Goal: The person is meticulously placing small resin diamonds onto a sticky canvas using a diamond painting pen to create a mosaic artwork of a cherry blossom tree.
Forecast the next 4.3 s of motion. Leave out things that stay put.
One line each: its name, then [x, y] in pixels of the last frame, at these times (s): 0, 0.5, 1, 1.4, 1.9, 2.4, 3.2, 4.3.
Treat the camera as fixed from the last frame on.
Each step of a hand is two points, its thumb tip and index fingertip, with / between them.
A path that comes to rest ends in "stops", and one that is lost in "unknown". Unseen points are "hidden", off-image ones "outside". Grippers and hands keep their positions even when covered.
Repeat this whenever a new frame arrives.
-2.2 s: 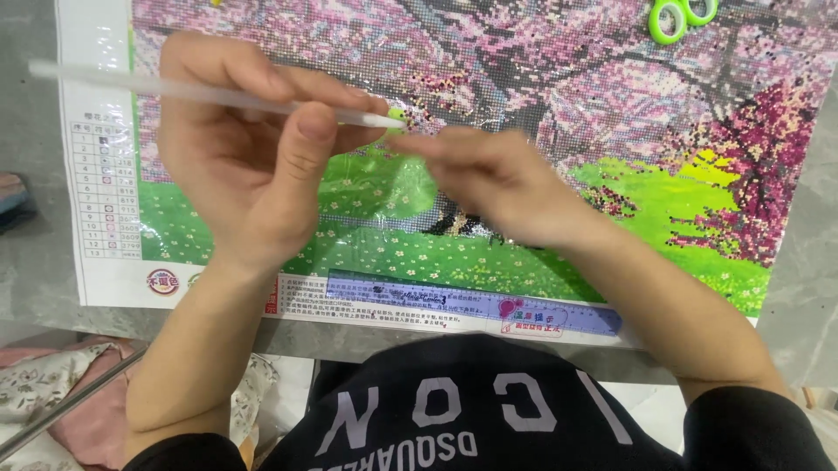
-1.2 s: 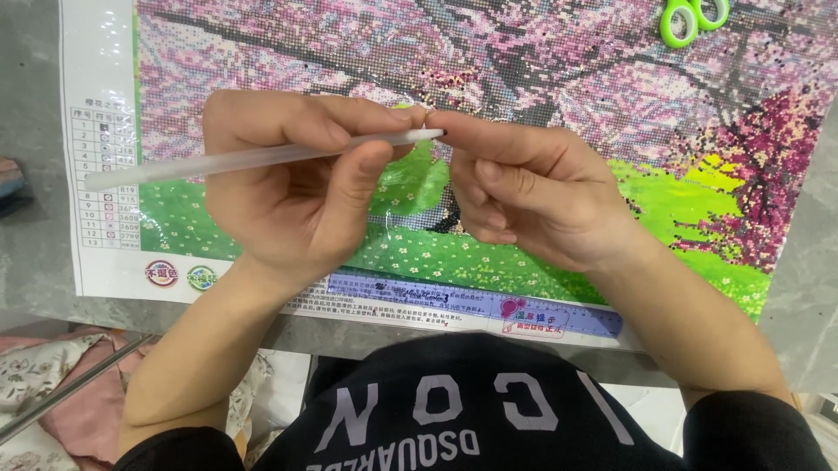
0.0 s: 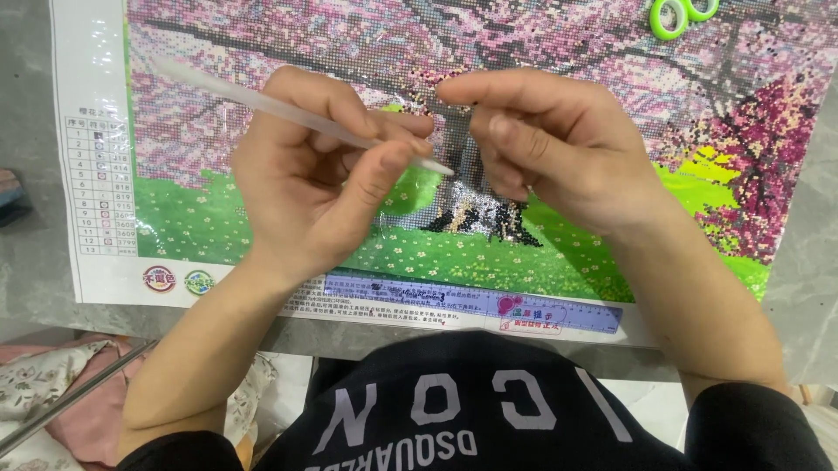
translucent white diamond painting pen: [304, 118] [298, 160] [321, 179] [322, 177] [357, 88] [328, 62] [326, 60] [283, 67]
left hand: [402, 144]/[371, 122] [403, 150]/[373, 135] [416, 157]/[411, 152] [413, 155]/[395, 142] [403, 107]/[391, 106] [387, 80]/[366, 80] [387, 81]/[366, 81] [370, 74]/[349, 71]
right hand: [491, 139]/[444, 95] [487, 151]/[435, 110] [478, 154]/[427, 106] [479, 153]/[429, 107] [503, 92]/[485, 49] [474, 141]/[421, 120] [430, 135]/[424, 135] [448, 147]/[413, 105]

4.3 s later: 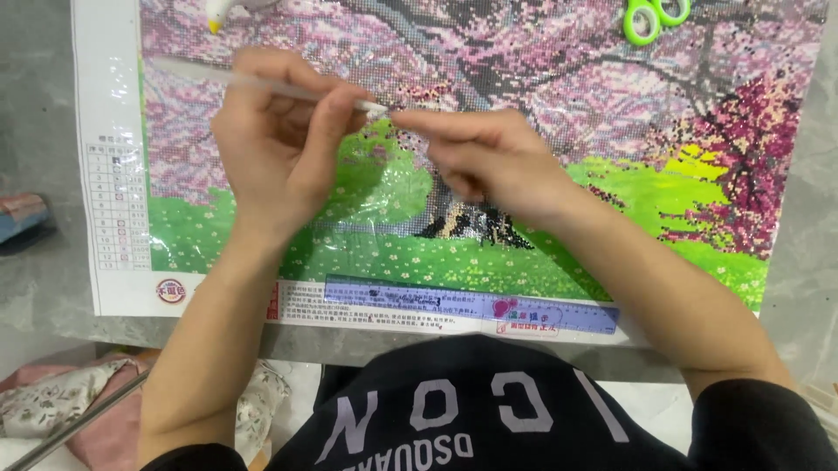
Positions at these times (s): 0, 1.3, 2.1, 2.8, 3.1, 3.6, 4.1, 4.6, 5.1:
translucent white diamond painting pen: [268, 86] [318, 83] [306, 76] [238, 123] [243, 123] [245, 126] [342, 199] [374, 129] [363, 131]
left hand: [347, 89]/[328, 87] [358, 112]/[343, 105] [350, 87]/[335, 84] [339, 104]/[312, 98] [341, 104]/[315, 100] [342, 113]/[319, 106] [436, 214]/[415, 188] [436, 167]/[422, 154] [436, 154]/[419, 145]
right hand: [431, 153]/[395, 116] [428, 139]/[421, 138] [436, 123]/[394, 103] [470, 156]/[436, 89] [468, 157]/[434, 90] [471, 155]/[435, 79] [540, 231]/[505, 200] [524, 191]/[502, 177] [518, 202]/[501, 172]

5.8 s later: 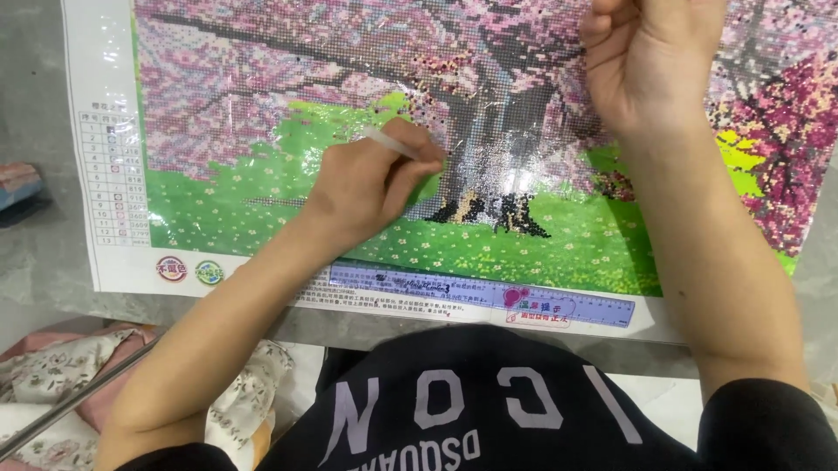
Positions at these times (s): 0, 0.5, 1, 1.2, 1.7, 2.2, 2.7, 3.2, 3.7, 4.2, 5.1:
translucent white diamond painting pen: [405, 150] [407, 155] [381, 119] [399, 160] [389, 122] [407, 133] [367, 110] [364, 120] [436, 135] [423, 114] [409, 176]
left hand: [434, 165]/[432, 153] [436, 168]/[433, 158] [424, 148]/[421, 145] [437, 187]/[436, 182] [437, 139]/[430, 137] [444, 147]/[439, 139] [422, 125]/[405, 129] [423, 141]/[412, 139] [454, 177]/[434, 131] [437, 137]/[422, 118] [411, 180]/[408, 164]

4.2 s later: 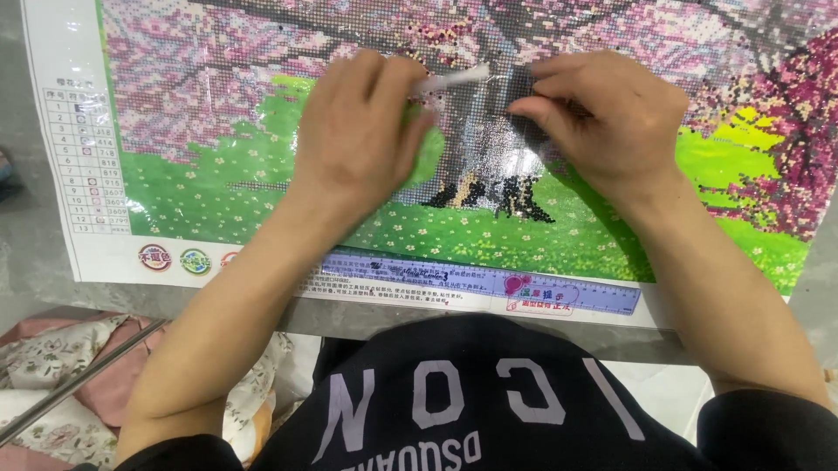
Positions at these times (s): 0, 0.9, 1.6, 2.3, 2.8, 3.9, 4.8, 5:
translucent white diamond painting pen: [422, 86] [407, 155] [425, 180] [435, 189] [429, 162] [472, 180] [499, 180] [500, 184]
left hand: [437, 113]/[421, 91] [410, 160]/[406, 142] [437, 154]/[428, 158] [419, 134]/[424, 157] [429, 140]/[436, 146] [475, 148]/[477, 156] [470, 152]/[480, 156] [468, 156]/[474, 154]
right hand: [506, 105]/[537, 92] [530, 85]/[555, 99] [558, 97]/[581, 91] [556, 93]/[580, 89] [561, 93]/[584, 92] [560, 100]/[587, 92] [572, 103]/[586, 90] [570, 99]/[586, 91]

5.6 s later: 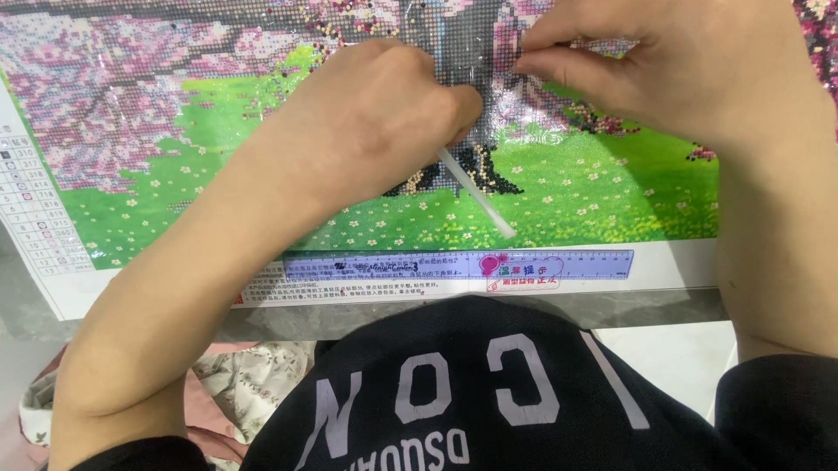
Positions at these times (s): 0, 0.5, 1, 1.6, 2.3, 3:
translucent white diamond painting pen: [456, 167] [460, 168] [441, 160] [453, 124] [456, 111] [532, 138]
left hand: [410, 127]/[407, 124] [411, 123]/[411, 126] [409, 131]/[415, 141] [434, 121]/[444, 115] [453, 120]/[446, 114] [520, 137]/[518, 131]
right hand: [522, 56]/[537, 31] [551, 133]/[561, 121] [561, 126]/[593, 130] [578, 142]/[580, 133] [583, 124]/[604, 121] [650, 107]/[660, 65]

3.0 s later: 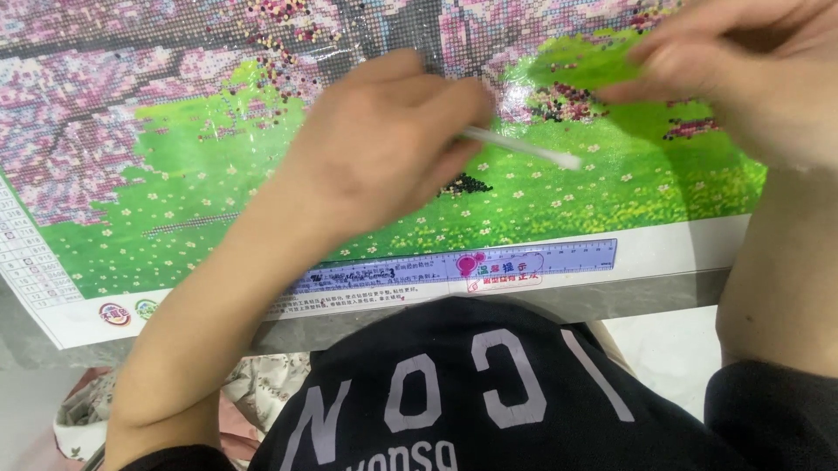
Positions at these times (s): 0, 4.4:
translucent white diamond painting pen: [487, 136] [428, 69]
left hand: [476, 136]/[470, 131] [384, 113]/[368, 112]
right hand: [621, 87]/[631, 40] [487, 99]/[514, 96]

